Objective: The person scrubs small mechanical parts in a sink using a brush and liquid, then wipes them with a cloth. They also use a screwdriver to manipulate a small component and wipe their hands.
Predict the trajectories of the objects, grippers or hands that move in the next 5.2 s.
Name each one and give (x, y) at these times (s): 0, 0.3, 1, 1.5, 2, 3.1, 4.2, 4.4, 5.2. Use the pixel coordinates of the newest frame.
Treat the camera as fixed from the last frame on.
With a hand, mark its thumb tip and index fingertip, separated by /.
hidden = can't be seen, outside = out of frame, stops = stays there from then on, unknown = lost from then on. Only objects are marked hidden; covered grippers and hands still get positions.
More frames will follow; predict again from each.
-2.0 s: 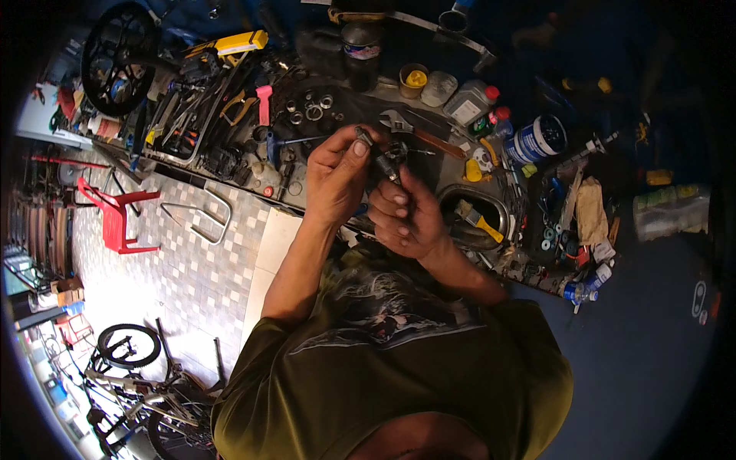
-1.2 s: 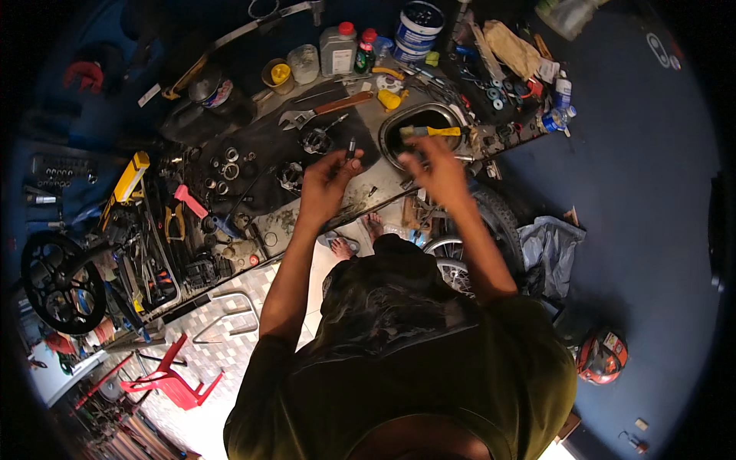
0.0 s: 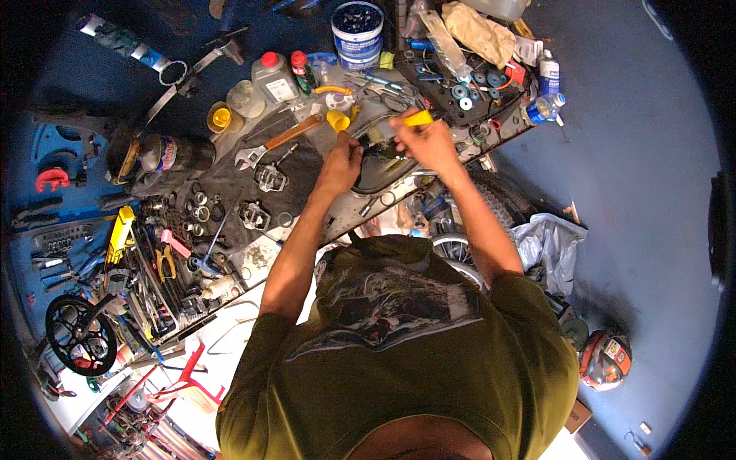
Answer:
yellow-handled brush: (408, 123) (405, 131) (412, 132) (422, 131) (418, 150) (399, 156) (401, 159) (398, 154) (409, 144)
left hand: (359, 147)/(352, 143) (360, 142)/(353, 142) (346, 147)/(347, 146) (361, 151)/(362, 154) (363, 147)/(363, 155) (359, 148)/(360, 148) (358, 148)/(359, 147) (357, 150)/(357, 152) (349, 153)/(345, 145)
right hand: (393, 120)/(395, 132) (393, 132)/(395, 136) (398, 136)/(403, 131) (404, 125)/(407, 132) (402, 143)/(409, 147) (379, 150)/(384, 146) (390, 157)/(394, 151) (385, 153)/(391, 146) (390, 137)/(400, 144)

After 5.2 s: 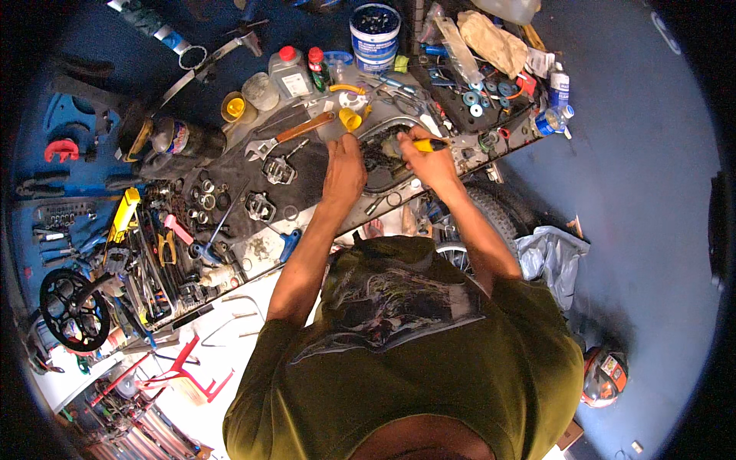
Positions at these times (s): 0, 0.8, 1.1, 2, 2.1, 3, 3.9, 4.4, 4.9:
metal pedal spindle: (296, 148) (296, 148) (296, 148) (296, 148) (296, 148) (389, 140) (365, 153) (362, 154) (359, 155)
yellow-handled brush: (417, 145) (416, 145) (428, 140) (428, 137) (426, 134) (426, 128) (416, 133) (407, 146) (401, 146)
left hand: (357, 152)/(354, 144) (364, 157)/(355, 146) (360, 167)/(353, 156) (304, 157)/(296, 151) (283, 160)/(273, 149) (382, 149)/(381, 132) (362, 164)/(356, 159) (358, 155)/(355, 151) (362, 159)/(363, 148)
right hand: (399, 138)/(408, 146) (392, 141)/(401, 152) (412, 138)/(417, 138) (429, 146)/(425, 133) (426, 142)/(425, 131) (427, 135)/(430, 122) (403, 129)/(400, 131) (388, 147)/(393, 146) (381, 151)/(386, 145)

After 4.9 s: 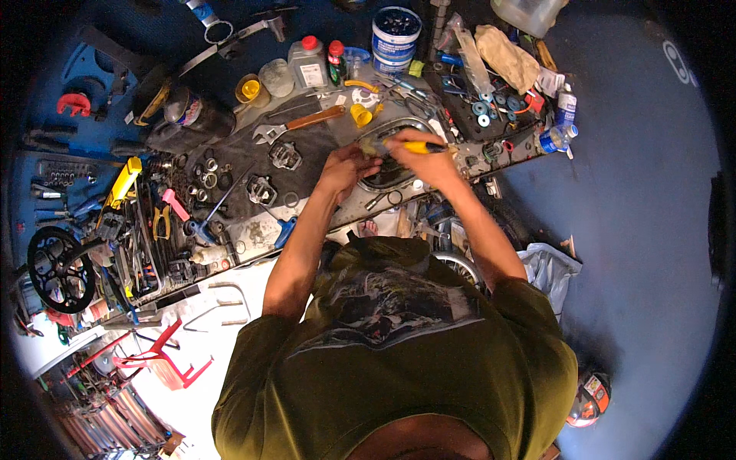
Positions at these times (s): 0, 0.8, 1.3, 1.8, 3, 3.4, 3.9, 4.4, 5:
metal pedal spindle: (366, 150) (361, 151) (352, 149) (355, 146) (366, 162) (367, 166) (369, 162) (378, 156) hidden
yellow-handled brush: (408, 146) (406, 151) (414, 155) (408, 145) (415, 159) (412, 155) (414, 155) (421, 149) (426, 145)
left hand: (368, 155)/(371, 145) (363, 160)/(362, 146) (354, 148)/(351, 146) (358, 152)/(345, 145) (370, 165)/(360, 153) (370, 168)/(361, 156) (373, 165)/(363, 154) (373, 163)/(366, 153) (400, 157)/(388, 148)
right hand: (389, 148)/(394, 144) (395, 151)/(398, 146) (400, 156)/(412, 150) (386, 138)/(397, 146) (397, 149)/(406, 157) (393, 148)/(404, 152) (392, 148)/(402, 155) (415, 153)/(422, 139) (453, 148)/(456, 138)

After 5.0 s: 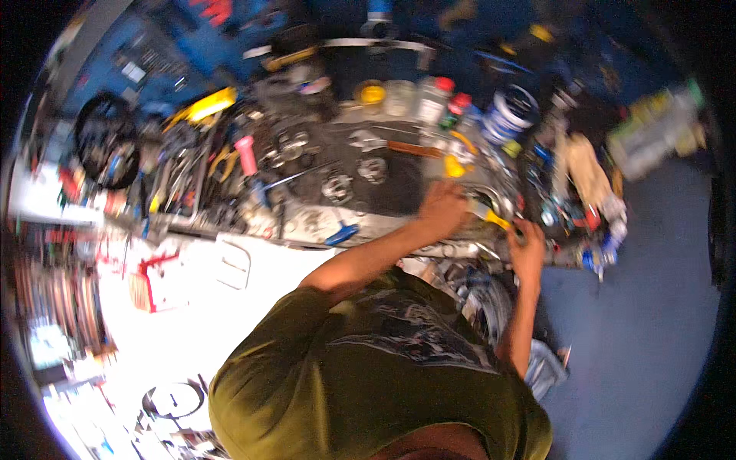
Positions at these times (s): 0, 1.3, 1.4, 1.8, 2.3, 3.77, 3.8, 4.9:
dark olive cloth: hidden (136, 165) (136, 165) (154, 149) (161, 141) (156, 250) (162, 241) (273, 163)
clipless pedal body: (371, 170) (371, 170) (371, 170) (371, 170) (371, 170) (375, 165) (378, 165) (429, 133)
left hand: (468, 219)/(460, 205) (186, 196)/(179, 194) (164, 200)/(158, 198) (162, 163)/(152, 155) (148, 149)/(150, 148) (148, 226)/(150, 214) (157, 221)/(159, 208) (265, 142)/(263, 139)
right hand: (513, 230)/(519, 223) (399, 184)/(403, 168) (369, 187)/(372, 170) (266, 212)/(262, 194) (268, 231)/(274, 217) (353, 186)/(365, 171) (362, 182)/(375, 168) (403, 150)/(398, 137)

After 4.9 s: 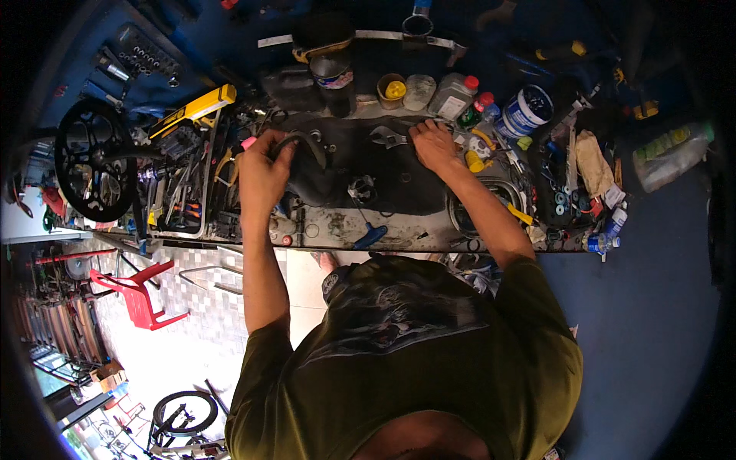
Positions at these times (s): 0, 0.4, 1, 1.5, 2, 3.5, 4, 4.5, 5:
dark olive cloth: (306, 168) (243, 202) (231, 188) (210, 238) (242, 351) (273, 321) (264, 325) (230, 306) (402, 205)
adjustable wrench with orange handle: (403, 138) (405, 137) (333, 125) (325, 127) stops
small whitish squeeze bottle: hidden hidden (258, 251) hidden hidden (342, 302) (311, 304) (242, 210) (253, 201)
left hand: (291, 144)/(286, 140) (205, 192)/(207, 187) (209, 157)/(209, 151) (185, 229)/(185, 224) (230, 352)/(232, 351) (278, 338)/(277, 336) (276, 335)/(275, 328) (241, 306)/(238, 297) (378, 176)/(373, 156)
right hand: (422, 145)/(416, 132) (410, 154)/(414, 136) (329, 130)/(324, 119) (341, 233)/(337, 220) (308, 317)/(306, 309) (354, 316)/(351, 307) (328, 309)/(317, 304) (250, 234)/(245, 196) (422, 189)/(423, 165)

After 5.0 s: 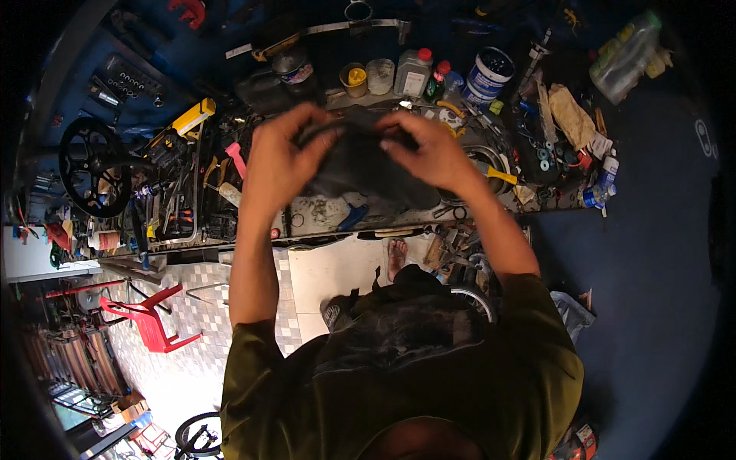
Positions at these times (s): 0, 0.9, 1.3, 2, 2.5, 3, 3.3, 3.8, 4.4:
dark olive cloth: (362, 161) (375, 147) (373, 140) (373, 140) (373, 140) (373, 140) (376, 139) (376, 141) (378, 149)
clipless pedal body: (409, 110) (409, 110) (409, 110) (413, 114) (376, 128) (372, 138) stops
left hand: (333, 134)/(327, 118) (333, 158)/(339, 152) (334, 162)/(335, 154) (345, 95)/(336, 90) (350, 94)/(337, 87) (344, 92)/(334, 83) (342, 82)/(321, 77) (338, 79)/(321, 70) (346, 118)/(333, 108)
right hand: (384, 148)/(381, 125) (413, 153)/(406, 147) (405, 146)/(406, 134) (410, 117)/(424, 114) (386, 128)/(391, 128) (395, 121)/(403, 112) (422, 121)/(432, 113) (406, 121)/(416, 106) (371, 113)/(371, 99)

